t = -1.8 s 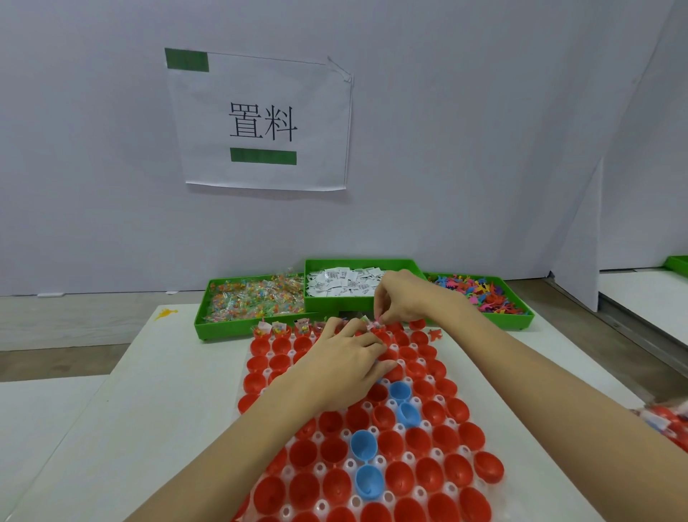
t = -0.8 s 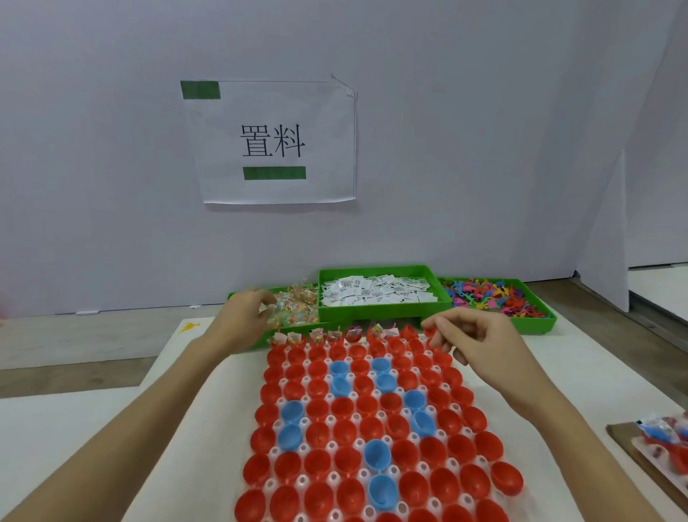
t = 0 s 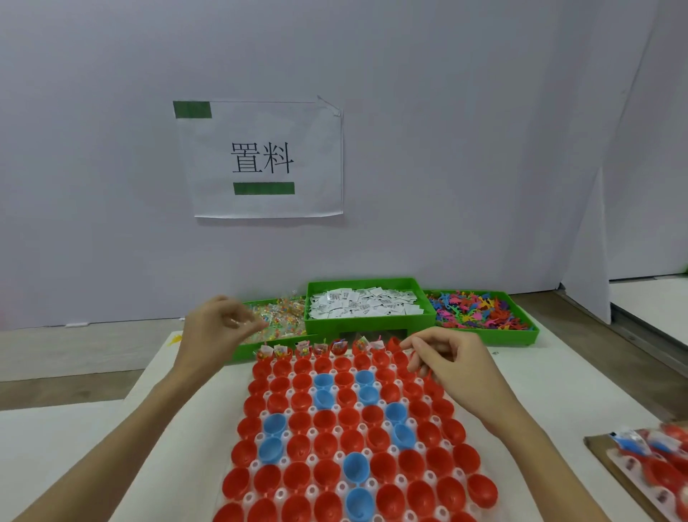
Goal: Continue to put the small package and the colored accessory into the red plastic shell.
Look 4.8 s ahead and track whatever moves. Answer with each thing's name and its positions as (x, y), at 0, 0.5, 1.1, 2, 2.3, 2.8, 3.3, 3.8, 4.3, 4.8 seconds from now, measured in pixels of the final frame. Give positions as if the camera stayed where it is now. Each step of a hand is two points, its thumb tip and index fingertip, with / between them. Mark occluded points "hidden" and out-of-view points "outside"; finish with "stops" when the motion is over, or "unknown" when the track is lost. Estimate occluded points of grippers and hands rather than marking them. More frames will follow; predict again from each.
small clear packet bundle: (256, 320) (274, 392) (266, 395) (295, 420) (286, 415) (282, 408) (287, 420) (301, 427) (322, 429) (371, 389)
left hand: (267, 327)/(254, 325) (280, 404)/(281, 392) (275, 407)/(274, 395) (294, 424)/(289, 414) (289, 422)/(294, 400) (283, 416)/(286, 403) (295, 427)/(298, 402) (298, 428)/(306, 409) (316, 437)/(312, 388) (368, 392)/(367, 370)
right hand: (416, 341)/(402, 347) (363, 307)/(355, 305) (349, 306)/(358, 310) (304, 410)/(296, 409) (359, 323)/(348, 325) (439, 324)/(444, 321) (446, 305)/(450, 302) (337, 381)/(332, 378) (328, 411)/(319, 404) (372, 398)/(368, 381)

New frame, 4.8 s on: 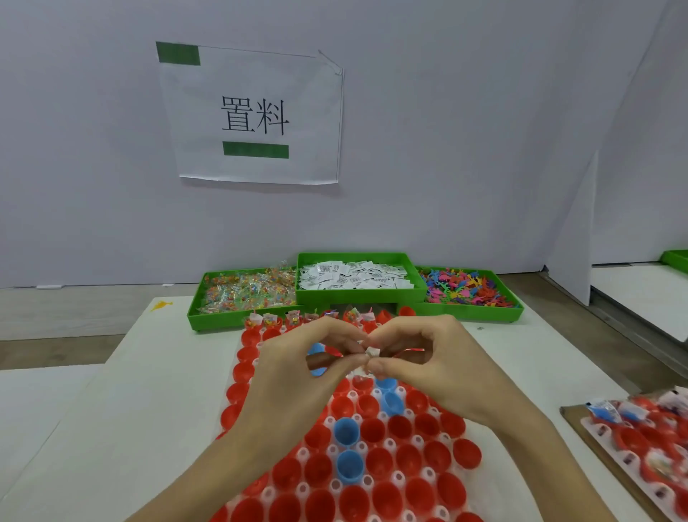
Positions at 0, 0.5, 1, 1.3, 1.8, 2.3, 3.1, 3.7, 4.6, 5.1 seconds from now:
small clear packet bundle: (369, 356) (413, 311) (385, 308) (381, 311) (381, 316) (383, 318) (388, 312) stops
small clear packet bundle: hidden hidden hidden hidden hidden hidden hidden (255, 294) (244, 292) (269, 364)
left hand: (364, 359)/(365, 337) (399, 334)/(400, 318) (398, 344)/(390, 335) (399, 343)/(389, 339) (398, 347)/(390, 335) (400, 350)/(391, 334) (375, 315)/(385, 309) (248, 301)/(261, 293) (244, 296)/(247, 291) (263, 374)/(272, 356)
right hand: (368, 365)/(364, 348) (410, 311)/(407, 301) (386, 306)/(383, 303) (384, 308)/(379, 307) (389, 309)/(382, 310) (383, 313)/(378, 314) (404, 276)/(396, 282) (410, 319)/(399, 324) (412, 323)/(401, 330) (361, 276)/(354, 273)

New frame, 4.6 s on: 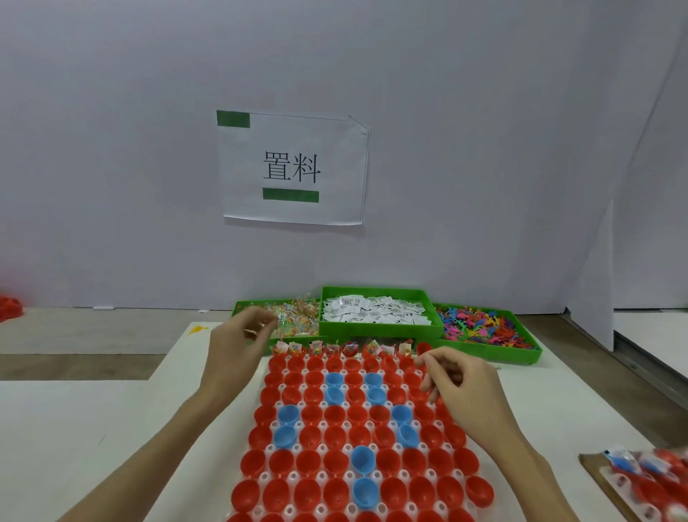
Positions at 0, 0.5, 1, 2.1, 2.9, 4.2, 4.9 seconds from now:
small clear packet bundle: (274, 322) (288, 389) (257, 372) (305, 408) (299, 415) (314, 429) (414, 356)
left hand: (274, 326)/(276, 321) (289, 398)/(297, 382) (263, 376)/(268, 365) (300, 416)/(305, 386) (298, 422)/(303, 408) (310, 431)/(317, 414) (404, 372)/(406, 356)
right hand: (426, 359)/(416, 365) (380, 311)/(373, 308) (370, 314)/(374, 314) (312, 415)/(304, 407) (464, 334)/(452, 327) (324, 422)/(323, 417) (412, 362)/(416, 355)

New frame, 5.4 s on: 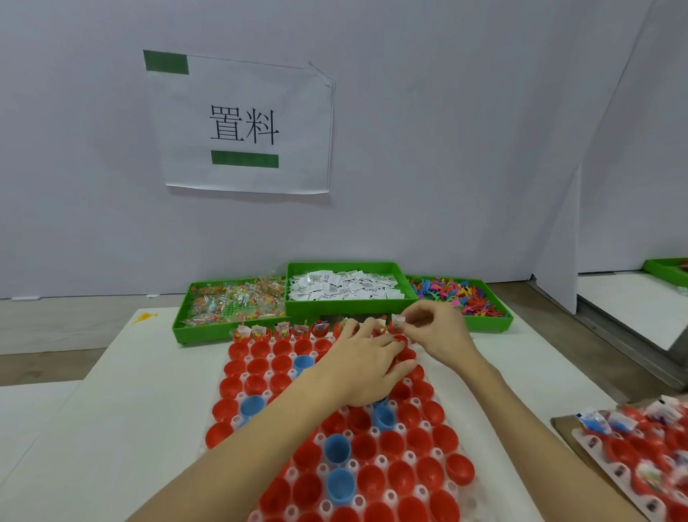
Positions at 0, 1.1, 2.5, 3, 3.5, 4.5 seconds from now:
left hand: (411, 358)/(399, 344) (405, 358)/(399, 348) (404, 349)/(396, 354) (398, 338)/(392, 357) (285, 341)/(294, 338) (229, 307)/(231, 300)
right hand: (397, 323)/(401, 319) (396, 326)/(399, 322) (397, 323)/(395, 323) (417, 308)/(409, 309) (404, 315)/(389, 319) (412, 324)/(397, 327)

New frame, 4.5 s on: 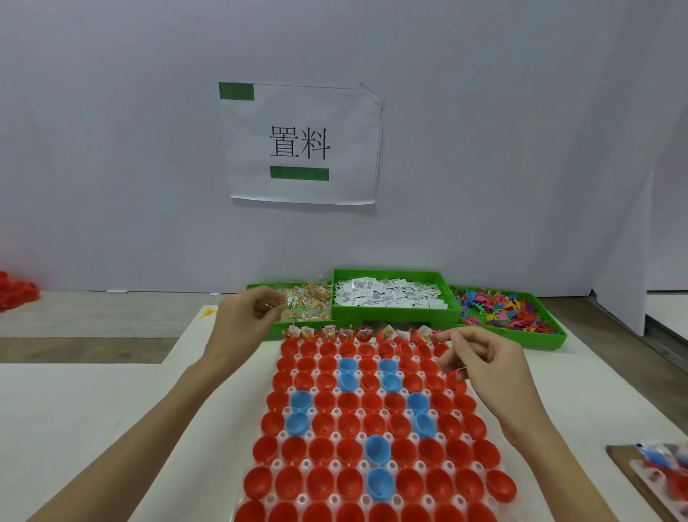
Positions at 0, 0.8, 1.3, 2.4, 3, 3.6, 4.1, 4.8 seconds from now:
small clear packet bundle: (282, 306) (274, 354) (274, 353) (287, 370) (324, 404) (316, 400) (318, 405) (313, 394)
left hand: (282, 308)/(284, 302) (272, 364)/(272, 351) (273, 362)/(274, 347) (286, 375)/(285, 355) (322, 415)/(322, 380) (312, 408)/(312, 395) (316, 412)/(316, 399) (313, 403)/(310, 390)
right hand: (455, 334)/(439, 336) (394, 290)/(398, 291) (402, 286)/(408, 296) (410, 279)/(410, 277) (336, 401)/(327, 396) (467, 309)/(454, 302) (463, 318)/(466, 316) (461, 292)/(459, 292)

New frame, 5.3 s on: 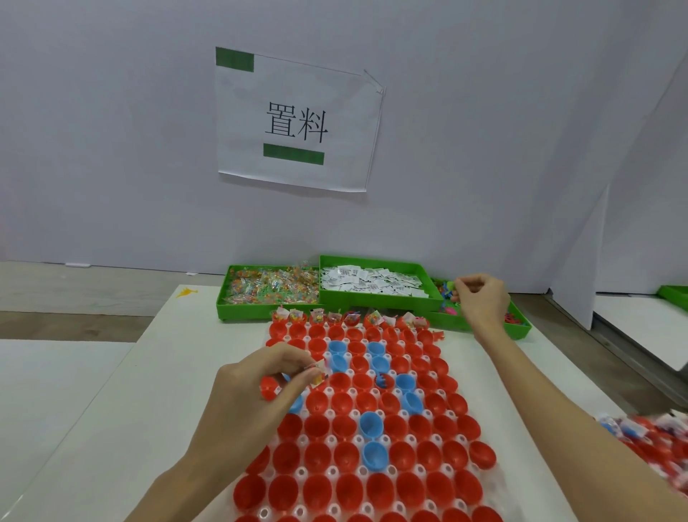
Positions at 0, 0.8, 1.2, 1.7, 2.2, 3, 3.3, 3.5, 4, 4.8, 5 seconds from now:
small clear packet bundle: (319, 372) (332, 379) (329, 377) (329, 380) (324, 374) (320, 376) (317, 369) (316, 369) (321, 375) (287, 316) (275, 327)
blue plastic accessory: (382, 380) (381, 379) (381, 379) (381, 378) (411, 321) hidden hidden hidden hidden hidden hidden
red plastic half shell: (389, 401) (389, 401) (389, 401) (389, 401) (389, 401) (377, 364) (387, 375) (391, 394) hidden hidden hidden
left hand: (320, 379)/(317, 368) (330, 386)/(330, 368) (327, 385)/(327, 368) (328, 388)/(328, 372) (322, 380)/(322, 365) (320, 379)/(319, 364) (316, 377)/(315, 362) (316, 376)/(315, 362) (318, 374)/(320, 361) (258, 340)/(272, 331) (267, 345)/(277, 357)
right hand: (458, 283)/(457, 283) (358, 351)/(342, 348) (379, 368)/(375, 362) (381, 369)/(380, 367) (413, 314)/(411, 315) (380, 380)/(373, 362) (393, 370)/(389, 364) (397, 384)/(392, 381) (336, 381)/(326, 353) (287, 321)/(286, 313) (274, 332)/(274, 325)

